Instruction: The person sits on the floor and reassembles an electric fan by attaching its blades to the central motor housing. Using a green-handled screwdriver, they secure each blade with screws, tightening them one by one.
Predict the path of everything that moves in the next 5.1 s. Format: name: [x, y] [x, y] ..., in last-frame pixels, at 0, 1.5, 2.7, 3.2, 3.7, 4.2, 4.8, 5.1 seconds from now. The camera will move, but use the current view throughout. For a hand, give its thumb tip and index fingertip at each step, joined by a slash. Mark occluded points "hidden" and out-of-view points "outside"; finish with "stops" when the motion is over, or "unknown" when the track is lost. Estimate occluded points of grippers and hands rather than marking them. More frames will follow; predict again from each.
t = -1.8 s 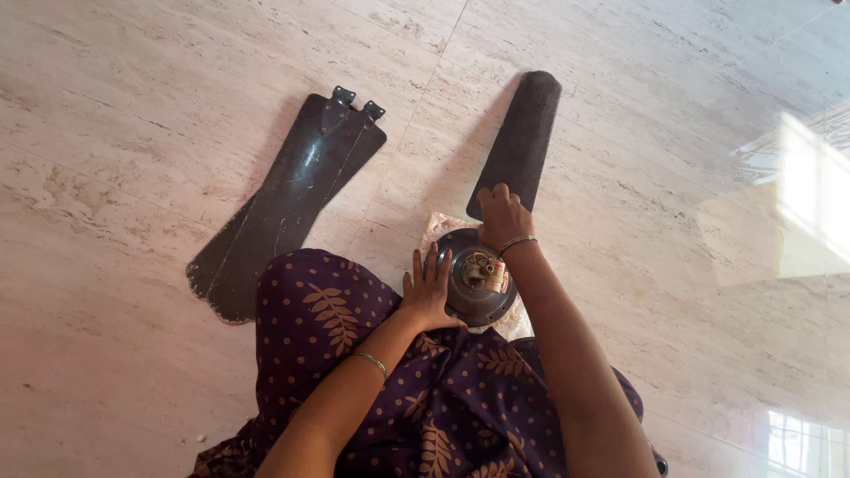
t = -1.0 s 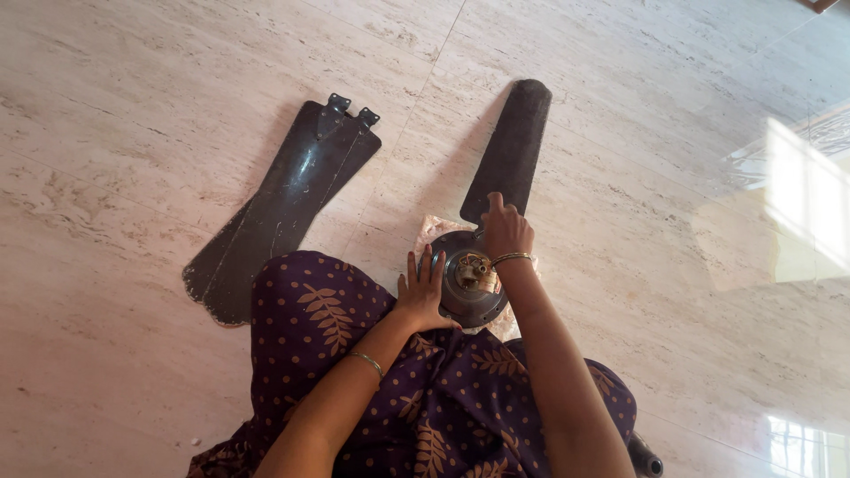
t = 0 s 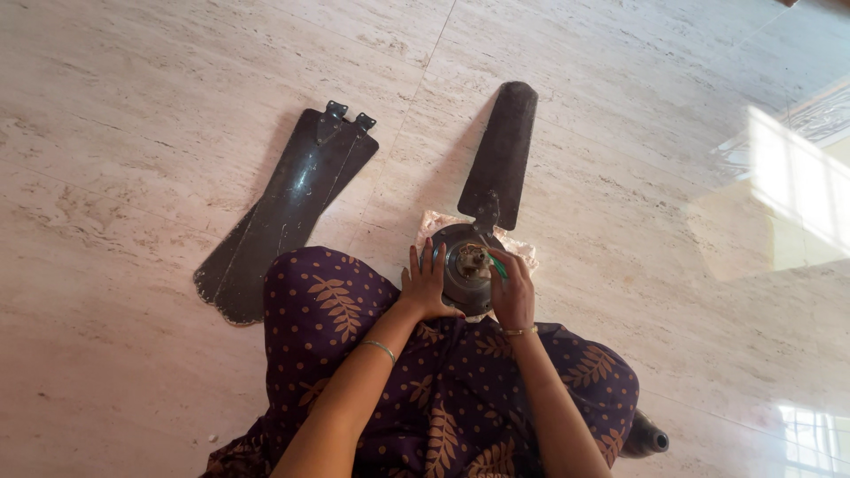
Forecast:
green-handled screwdriver: [498, 267] [509, 206] [506, 212] stops
left hand: [462, 321]/[441, 244] [468, 324]/[464, 246] stops
right hand: [491, 265]/[491, 252] [508, 204]/[517, 191] [512, 213]/[513, 188] [507, 209]/[512, 190] [508, 211]/[514, 192] [511, 207]/[513, 192] [511, 211]/[510, 192] [505, 212]/[506, 196]

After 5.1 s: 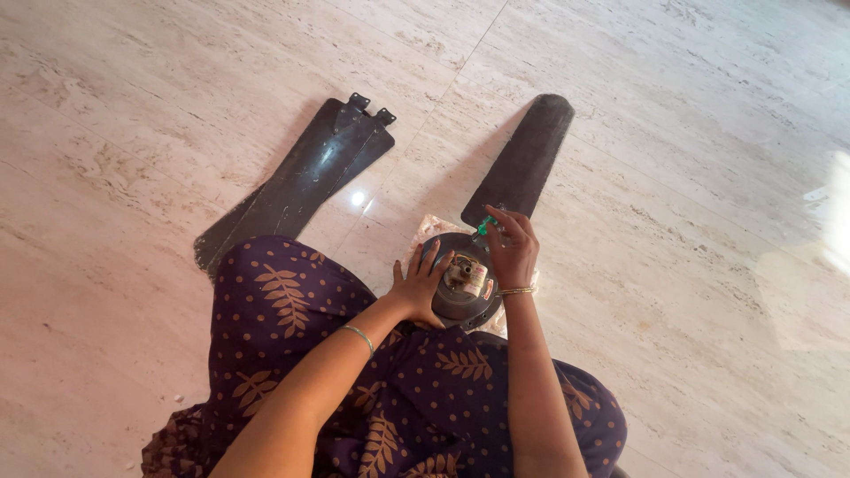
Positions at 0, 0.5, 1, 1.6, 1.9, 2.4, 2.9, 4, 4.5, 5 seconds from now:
green-handled screwdriver: [485, 226] [487, 233] [524, 237] [511, 237] stops
right hand: [488, 225]/[490, 208] [480, 235]/[487, 221] [529, 234]/[539, 218] [517, 240]/[514, 221] [520, 240]/[513, 221] [537, 240]/[528, 225] [502, 233]/[507, 219] [499, 234]/[515, 235] [506, 230]/[518, 234] [501, 232]/[515, 228]

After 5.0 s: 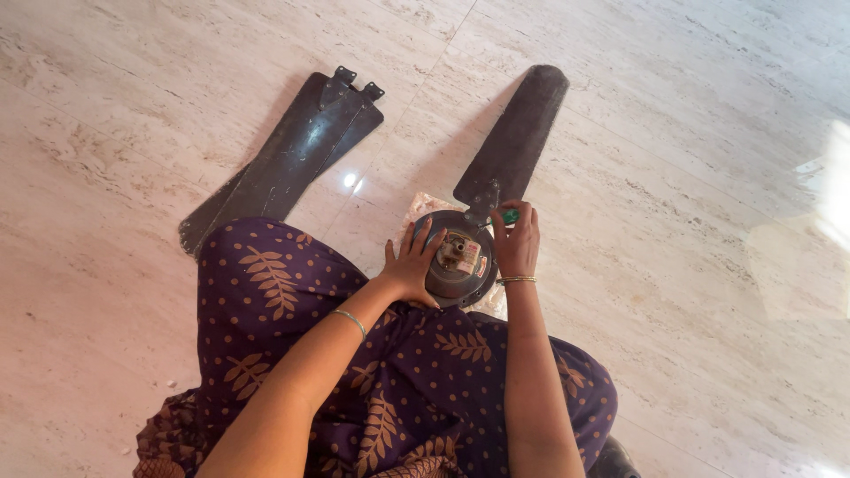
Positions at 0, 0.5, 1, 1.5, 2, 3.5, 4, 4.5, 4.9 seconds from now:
green-handled screwdriver: [507, 216] [503, 217] [501, 217] [499, 219] [495, 219] [494, 206] [492, 206] [489, 207] [485, 213]
right hand: [493, 210]/[507, 206] [498, 212]/[506, 193] [503, 209]/[508, 192] [503, 209]/[508, 193] [497, 212]/[503, 194] [488, 204]/[504, 193] [484, 203]/[501, 183] [480, 205]/[500, 180] [493, 217]/[481, 188]

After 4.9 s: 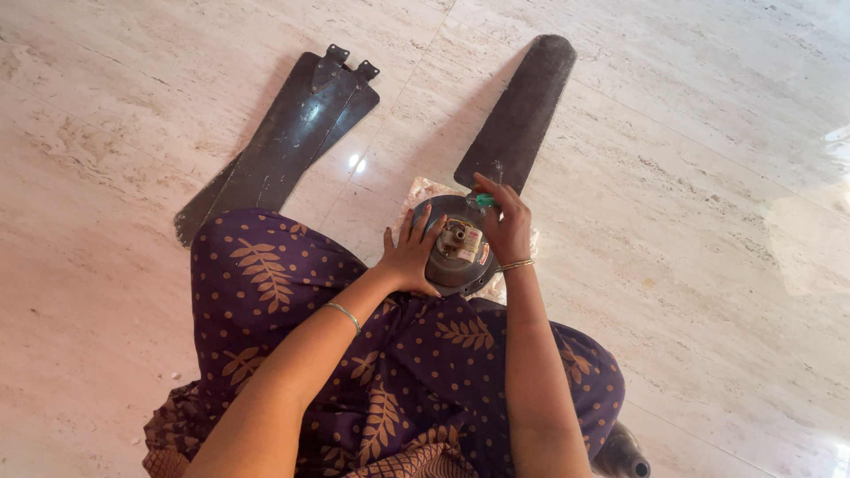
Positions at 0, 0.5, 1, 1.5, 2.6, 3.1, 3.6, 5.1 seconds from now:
green-handled screwdriver: [482, 200] [538, 236] [534, 281] [528, 271] stops
left hand: [436, 302]/[443, 217] [435, 304]/[443, 220] [436, 303]/[445, 219] [423, 278]/[443, 221] [469, 202]/[464, 194] [492, 178]/[496, 192] [481, 206]/[478, 206] [482, 212]/[478, 206]
right hand: [491, 204]/[478, 174] [539, 242]/[530, 219] [538, 281]/[552, 276] [531, 267]/[542, 264] [529, 280]/[529, 264] [531, 277]/[532, 259] stops

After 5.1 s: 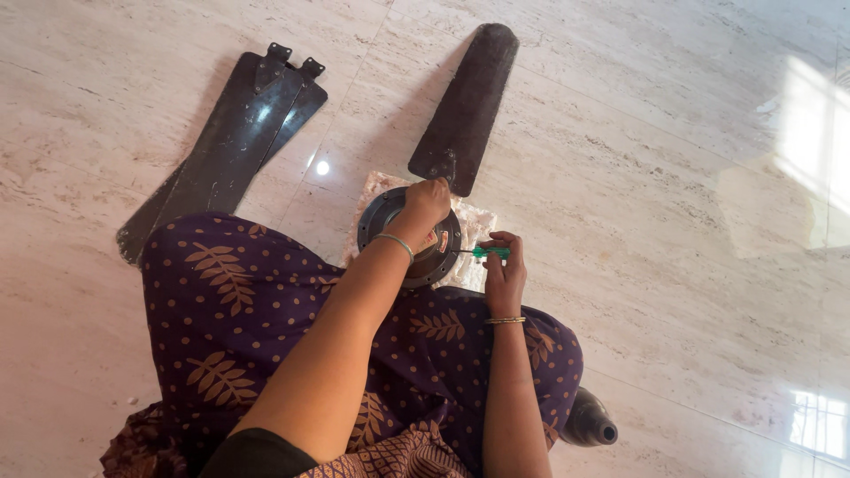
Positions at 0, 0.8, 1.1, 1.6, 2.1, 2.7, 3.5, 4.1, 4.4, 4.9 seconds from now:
green-handled screwdriver: [485, 252] [485, 255] [488, 255] [526, 290] [471, 285] [507, 263] [505, 255] [493, 247] [487, 256] [481, 257]
left hand: [441, 194]/[436, 188] [439, 194]/[434, 187] [436, 187]/[425, 185] [361, 234]/[359, 233] [446, 283]/[447, 274] [392, 248]/[393, 223] [393, 251]/[392, 226] [395, 252]/[395, 230] stops
right hand: [495, 253]/[494, 235] [496, 254]/[495, 238] [498, 254]/[500, 238] [538, 248]/[528, 239] [456, 282]/[449, 273] [502, 245]/[501, 233] [517, 237]/[509, 228] [490, 232]/[481, 231] [485, 244]/[475, 245] [475, 244]/[469, 239]

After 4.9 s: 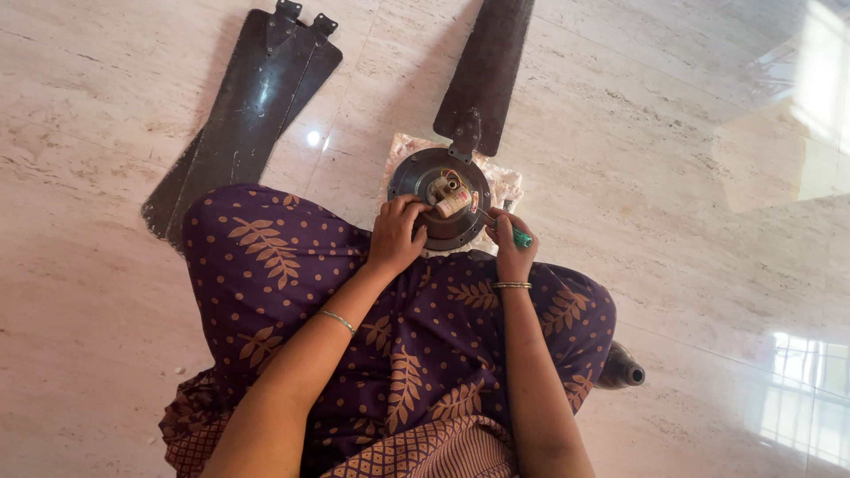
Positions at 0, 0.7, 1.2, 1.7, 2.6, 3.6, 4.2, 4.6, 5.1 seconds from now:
green-handled screwdriver: [509, 230] [511, 216] [508, 210] [508, 209] [503, 223] [564, 243] [507, 253] [449, 279] [462, 234]
dark fan blade: [485, 70] [485, 70] [485, 70] [485, 70] [481, 90] hidden [261, 123] [310, 149] [487, 119]
left hand: [424, 229]/[424, 208] [425, 229]/[424, 209] [425, 229]/[425, 209] [425, 228]/[426, 210] [433, 145]/[425, 141] unknown
right hand: [503, 217]/[495, 212] [513, 210]/[527, 213] [510, 203]/[518, 208] [508, 202]/[516, 207] [513, 218]/[511, 217] [591, 231]/[571, 222] [483, 252]/[486, 236] [418, 252]/[437, 227] [435, 212]/[447, 207]

